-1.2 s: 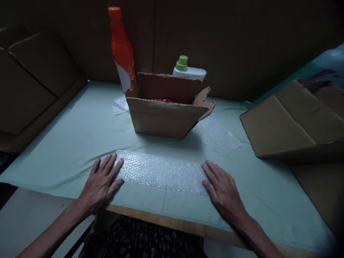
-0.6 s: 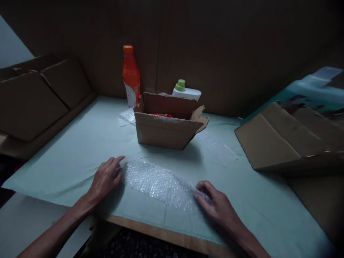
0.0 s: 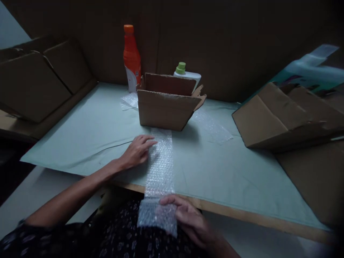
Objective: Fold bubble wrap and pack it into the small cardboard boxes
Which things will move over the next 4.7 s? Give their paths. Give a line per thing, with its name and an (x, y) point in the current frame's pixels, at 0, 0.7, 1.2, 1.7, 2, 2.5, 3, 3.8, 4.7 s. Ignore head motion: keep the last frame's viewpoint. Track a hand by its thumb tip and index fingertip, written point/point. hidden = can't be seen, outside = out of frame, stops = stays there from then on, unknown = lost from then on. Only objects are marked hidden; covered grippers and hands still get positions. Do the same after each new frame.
small cardboard box with red snack bags: (168, 104) (168, 104) (168, 104) (168, 104) (168, 104) (168, 104) (168, 104) (166, 127) (162, 130)
long bubble wrap strip: (160, 179) (161, 160) (163, 156) (162, 157) (161, 160) (159, 155) (169, 164) (239, 120) (183, 125)
left hand: (147, 153)/(159, 145) (148, 172)/(151, 155) (153, 169)/(155, 157) (155, 167)/(158, 154) (156, 173)/(162, 158) (151, 157)/(145, 145) (161, 155)/(156, 132) (140, 134)/(148, 135) (140, 142)/(130, 129)
right hand: (177, 212)/(162, 203) (172, 189)/(165, 179) (171, 176)/(167, 166) (168, 174)/(166, 164) (168, 172)/(163, 165) (168, 163)/(163, 156) (174, 167)/(171, 165) (233, 118)/(229, 109) (204, 146)/(204, 135)

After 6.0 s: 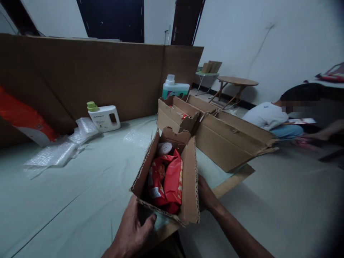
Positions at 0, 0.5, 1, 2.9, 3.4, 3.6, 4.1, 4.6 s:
small cardboard box with red snack bags: (168, 178) (222, 166) (220, 156) hidden (175, 146) stops
long bubble wrap strip: hidden hidden hidden (44, 151) (44, 151) (44, 151) (44, 151) (36, 145)
left hand: (146, 210)/(140, 186) (207, 213)/(193, 177) (214, 206)/(199, 172) unknown

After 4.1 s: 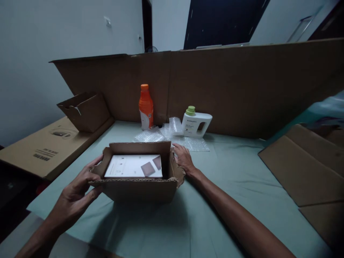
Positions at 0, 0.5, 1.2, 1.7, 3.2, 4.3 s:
small cardboard box with white carton: (139, 173) (137, 168) (126, 171) (141, 149) stops
short bubble wrap sheet: (192, 144) (192, 144) (192, 144) (192, 144) (192, 144) (201, 252)
long bubble wrap strip: (149, 135) (149, 133) (204, 172) (193, 164) (206, 211) (207, 228)
left hand: (102, 181)/(100, 184) (101, 186)/(103, 180) (120, 193)/(110, 187) (132, 178)/(121, 168) outside (188, 244)/(189, 228)
right hand: (173, 153)/(168, 148) (162, 130)/(158, 131) (182, 203)/(176, 175) (197, 176)/(196, 165) (195, 166)/(191, 165) (219, 219)/(210, 213)

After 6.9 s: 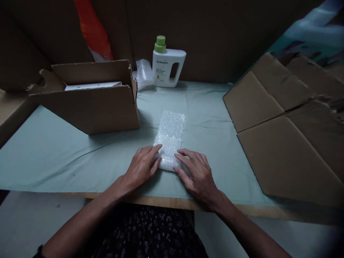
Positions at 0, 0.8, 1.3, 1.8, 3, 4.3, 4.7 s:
small cardboard box with white carton: (92, 99) (92, 99) (92, 99) (92, 99) (93, 94) (86, 93) (117, 99)
short bubble wrap sheet: (168, 154) (172, 141) (164, 159) (158, 156) (150, 71) (281, 94) (281, 94)
long bubble wrap strip: (170, 140) (172, 134) (165, 157) (161, 155) (152, 72) (281, 94) (281, 94)
left hand: (158, 157)/(163, 146) (167, 135)/(163, 125) (169, 151)/(167, 141) (158, 153)/(155, 143) (76, 92)/(84, 93) (54, 98)/(29, 73) (96, 111)/(90, 99)
right hand: (176, 165)/(173, 156) (178, 148)/(174, 139) (172, 152)/(175, 160) (160, 154)/(159, 148) (130, 54)/(132, 42) (132, 64)/(143, 71) (138, 107)/(140, 100)

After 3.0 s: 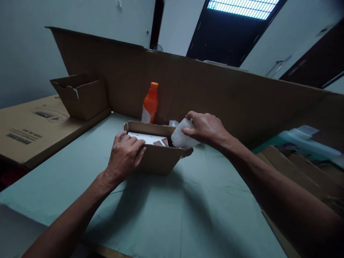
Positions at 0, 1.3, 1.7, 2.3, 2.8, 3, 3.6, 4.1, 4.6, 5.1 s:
small cardboard box with white carton: (153, 149) (151, 149) (158, 151) (175, 166) (251, 178) (254, 177) (250, 170) stops
small cardboard box with red and white packet: (83, 97) (83, 97) (83, 97) (83, 97) (83, 97) (83, 97) (83, 97) (83, 97) (83, 97) (90, 93)
short bubble wrap sheet: (183, 135) (287, 188) stops
long bubble wrap strip: (183, 135) (287, 188) stops
left hand: (144, 146)/(145, 146) (129, 147)/(123, 129) (146, 159)/(139, 146) (159, 178)/(151, 162) (221, 171)/(221, 160) (224, 186)/(227, 173) (225, 206)/(225, 193) (134, 156)/(135, 150) (112, 144)/(114, 139) (83, 97)/(72, 84)
right hand: (183, 130)/(184, 123) (186, 138)/(189, 142) (176, 163)/(175, 156) (197, 188)/(197, 174) (244, 219)/(261, 207) (243, 220)/(255, 204) (237, 217)/(233, 206) (166, 197)/(162, 183) (111, 161)/(106, 153) (110, 163)/(106, 155)

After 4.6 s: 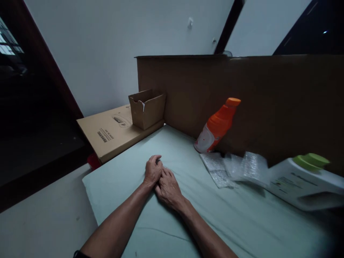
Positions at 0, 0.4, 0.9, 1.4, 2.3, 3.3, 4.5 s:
small cardboard box with red and white packet: (148, 109) (151, 108) (156, 133) (153, 167) (197, 188) (274, 221) (274, 221)
rectangular bubble wrap piece: (218, 170) (218, 170) (218, 170) (216, 164) outside outside outside
left hand: (159, 163)/(162, 157) (146, 112)/(140, 101) (144, 130)/(139, 125) (136, 187)/(128, 162) (175, 207)/(167, 188) (215, 228)/(205, 194) outside/(212, 251)
right hand: (155, 184)/(151, 171) (154, 186)/(151, 174) (189, 166)/(185, 160) (213, 177)/(207, 170) outside outside outside

